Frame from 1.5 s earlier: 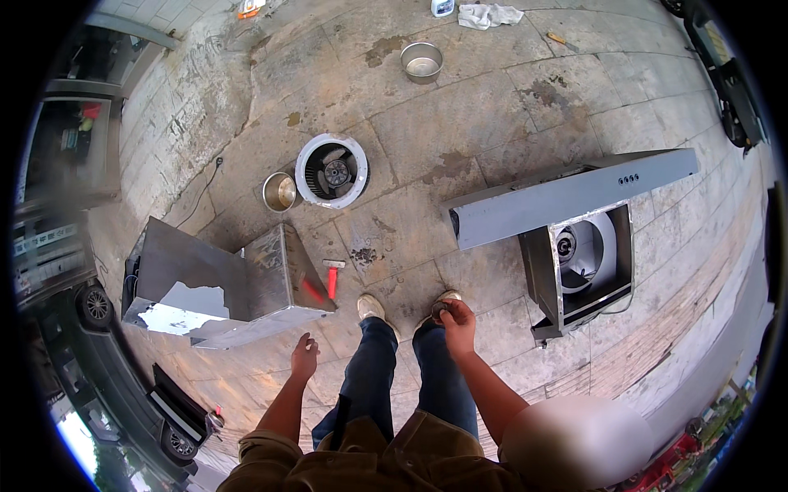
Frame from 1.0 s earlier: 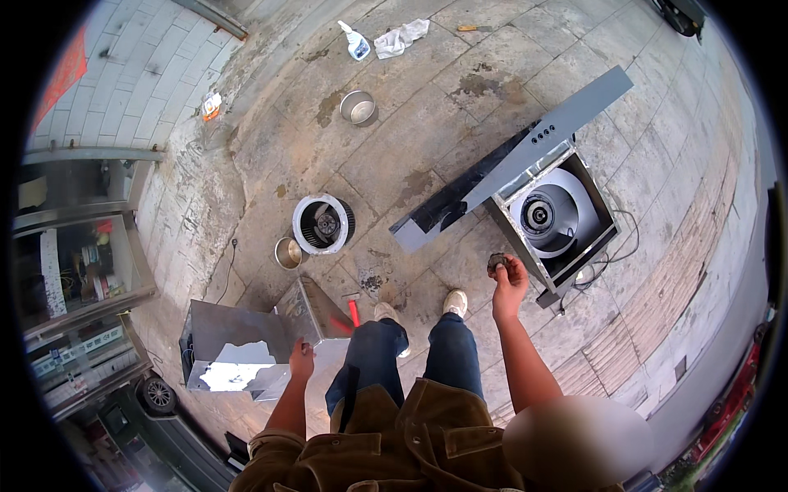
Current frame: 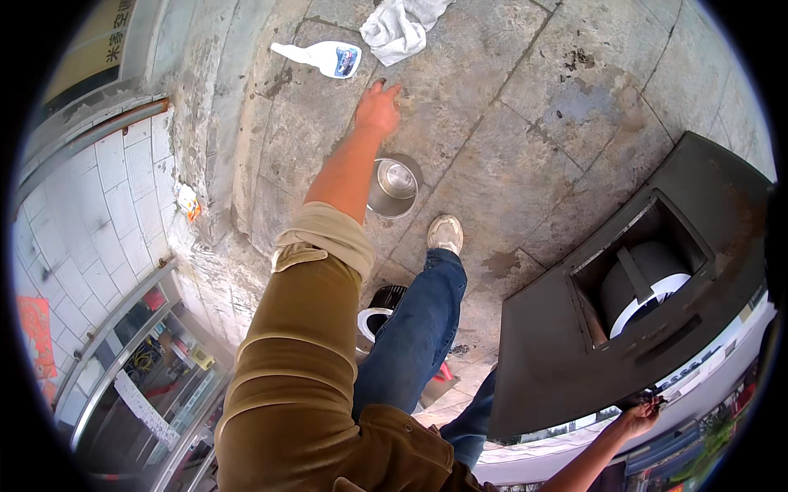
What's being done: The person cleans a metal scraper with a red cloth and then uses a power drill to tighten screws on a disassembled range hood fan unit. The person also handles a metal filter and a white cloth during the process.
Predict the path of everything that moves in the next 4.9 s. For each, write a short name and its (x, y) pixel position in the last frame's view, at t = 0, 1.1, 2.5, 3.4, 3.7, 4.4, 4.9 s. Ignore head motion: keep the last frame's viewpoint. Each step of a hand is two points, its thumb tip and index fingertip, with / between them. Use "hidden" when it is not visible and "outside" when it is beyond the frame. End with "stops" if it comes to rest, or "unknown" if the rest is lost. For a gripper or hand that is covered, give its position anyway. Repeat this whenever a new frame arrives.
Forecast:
white cloth: (400, 25) (469, 226) (549, 487) (540, 462) (539, 464) (459, 439) (468, 454)
small dark round cap: (651, 400) (658, 392) hidden hidden hidden (510, 445) hidden
left hand: (397, 105)/(400, 85) (426, 260)/(430, 213) outside (516, 491)/outside outside (436, 480)/(442, 477) (466, 488)/(459, 481)
right hand: (657, 407)/(660, 399) (655, 400)/(658, 394) outside outside/(520, 488) outside (512, 447)/(509, 437) (470, 472)/(466, 465)

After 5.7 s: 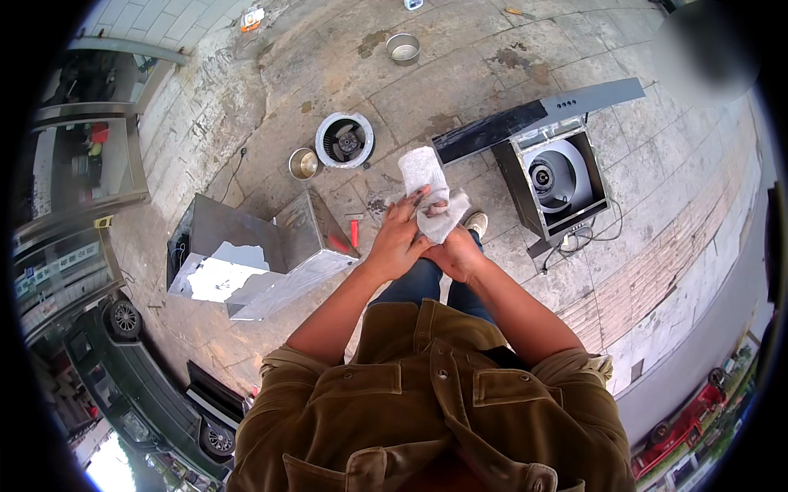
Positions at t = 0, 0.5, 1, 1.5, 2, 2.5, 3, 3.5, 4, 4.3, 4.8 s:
white cloth: (431, 197) (447, 160) stops
left hand: (410, 223)/(419, 205) (473, 127)/(462, 100) (419, 187)/(406, 160) (557, 265)/(557, 243) (630, 222)/(627, 205) (692, 164)/(687, 148) (661, 160)/(651, 157) (664, 2)/outside outside outside unknown
right hand: (439, 209)/(421, 206) (541, 249)/(523, 236) (586, 395)/(582, 392) (636, 406)/(633, 402) (660, 389)/(655, 391) (708, 326)/(704, 329) (751, 140)/(749, 138) (738, 123)/(738, 126) unknown

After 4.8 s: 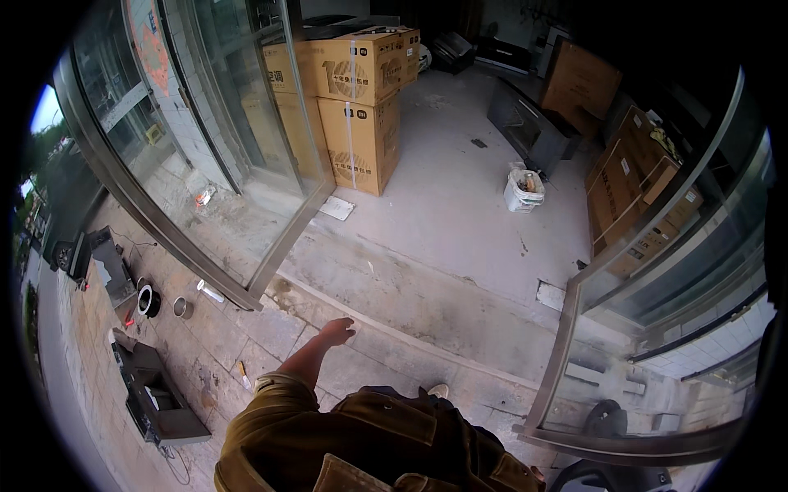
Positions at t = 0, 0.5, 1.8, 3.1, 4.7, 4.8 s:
green cordless drill: hidden (531, 163) (531, 163) (539, 169) (528, 211) (528, 208)
left hand: (352, 332)/(350, 322) (355, 292)/(348, 291) (383, 34)/(380, 31) (536, 167)/(543, 165) (544, 193)/(536, 195) (543, 188)/(535, 191)
right hand: (530, 463)/(531, 461) (564, 219)/(566, 215) (578, 187)/(578, 189) (540, 180)/(537, 184) (526, 202)/(513, 199) (527, 201)/(513, 197)

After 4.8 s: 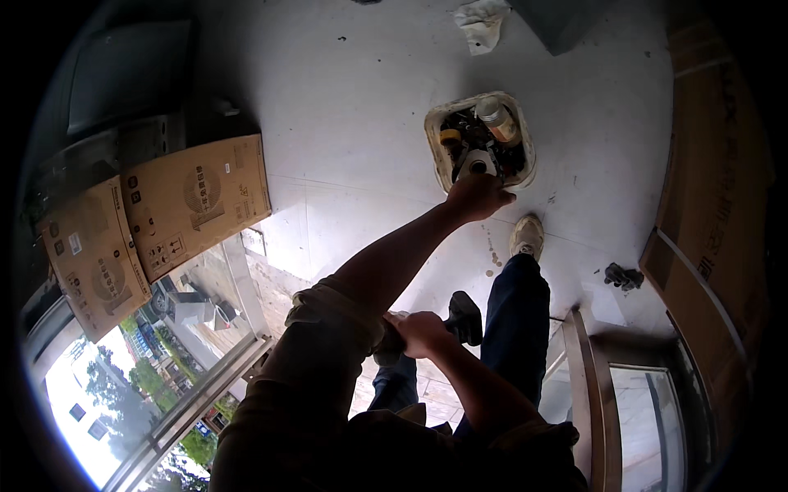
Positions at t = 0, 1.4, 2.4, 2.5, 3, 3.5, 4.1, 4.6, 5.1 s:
green cordless drill: (428, 332) (289, 326) (270, 386) (275, 395) (273, 414) (266, 428) (260, 420) (252, 414) (248, 408)
white tool bucket: (480, 144) (361, 428) (390, 417) (394, 421) (369, 437) (352, 444) (332, 447) (305, 436) (274, 423)
left hand: (513, 202)/(493, 200) (351, 440)/(358, 440) (382, 429)/(381, 431) (382, 430)/(381, 431) (368, 450)/(366, 450) (348, 452)/(348, 453) (329, 455)/(330, 455) (301, 440)/(302, 441) (269, 426)/(271, 427)
right hand: (412, 344)/(390, 316) (295, 361)/(284, 343) (269, 387)/(268, 386) (273, 396)/(272, 393) (272, 415)/(272, 414) (269, 431)/(268, 430) (264, 425)/(262, 423) (256, 419)/(254, 417) (251, 413)/(250, 411)

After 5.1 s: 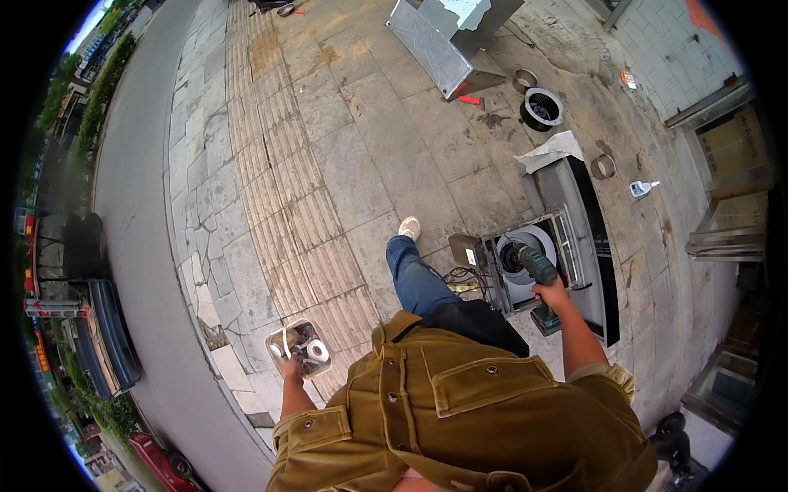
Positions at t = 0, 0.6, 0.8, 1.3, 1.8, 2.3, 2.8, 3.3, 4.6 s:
green cordless drill: (538, 267) (524, 203) (503, 205) (461, 180) (460, 174) (471, 183) (493, 172) stops
white tool bucket: (299, 351) (344, 131) (378, 98) (405, 103) (417, 95) (421, 78) stops
left hand: (295, 351)/(301, 360) (329, 128)/(326, 132) (367, 98)/(363, 100) (396, 99)/(392, 101) (408, 76)/(410, 76) (478, 110)/(480, 110) (483, 113)/(485, 113) stops
right hand: (532, 289)/(537, 279) (507, 212)/(524, 208) (488, 203)/(503, 204) (451, 156)/(455, 157) (456, 151)/(460, 151) (469, 164)/(472, 163) (488, 163)/(497, 163) (486, 166)/(497, 164) (492, 165)/(506, 160)

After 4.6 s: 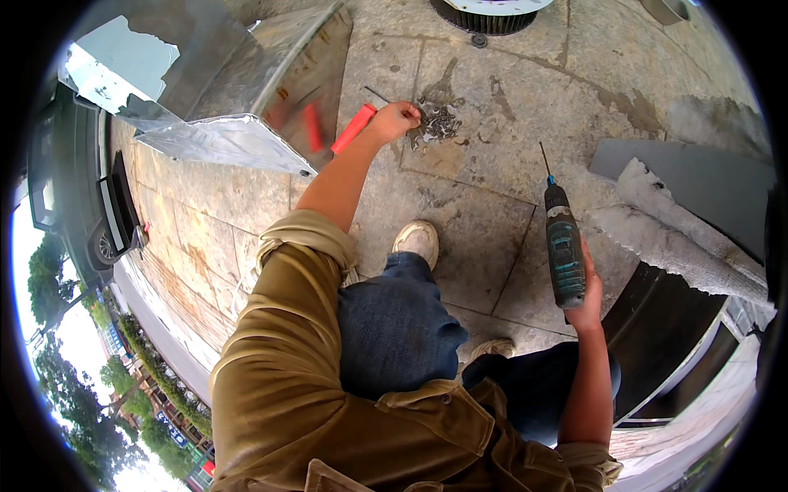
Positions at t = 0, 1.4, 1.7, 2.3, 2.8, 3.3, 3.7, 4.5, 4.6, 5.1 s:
white cloth: (671, 234) (715, 164) (690, 212) (699, 197) (714, 203) (726, 228) (721, 219) (710, 225) (709, 228) (718, 255)
green cordless drill: (564, 255) (575, 345) stops
small dark screws: (417, 118) (679, 359) (685, 431) hidden hidden hidden hidden hidden hidden (701, 414)
left hand: (415, 123)/(414, 119) (618, 275)/(620, 254) (656, 369)/(675, 352) (702, 371)/(736, 325) (666, 359)/(684, 342) (657, 425)/(708, 370) (638, 437)/(705, 382) (690, 396)/(734, 374) (692, 403)/(734, 383) (681, 402)/(725, 383)
right hand: (561, 275)/(583, 235) (660, 295)/(658, 276) (689, 332)/(685, 300) (692, 322)/(695, 290) (704, 325)/(706, 293) (721, 331)/(725, 306) (711, 317)/(704, 299) (702, 343)/(710, 315) (703, 342)/(705, 330) (721, 350)/(727, 309)

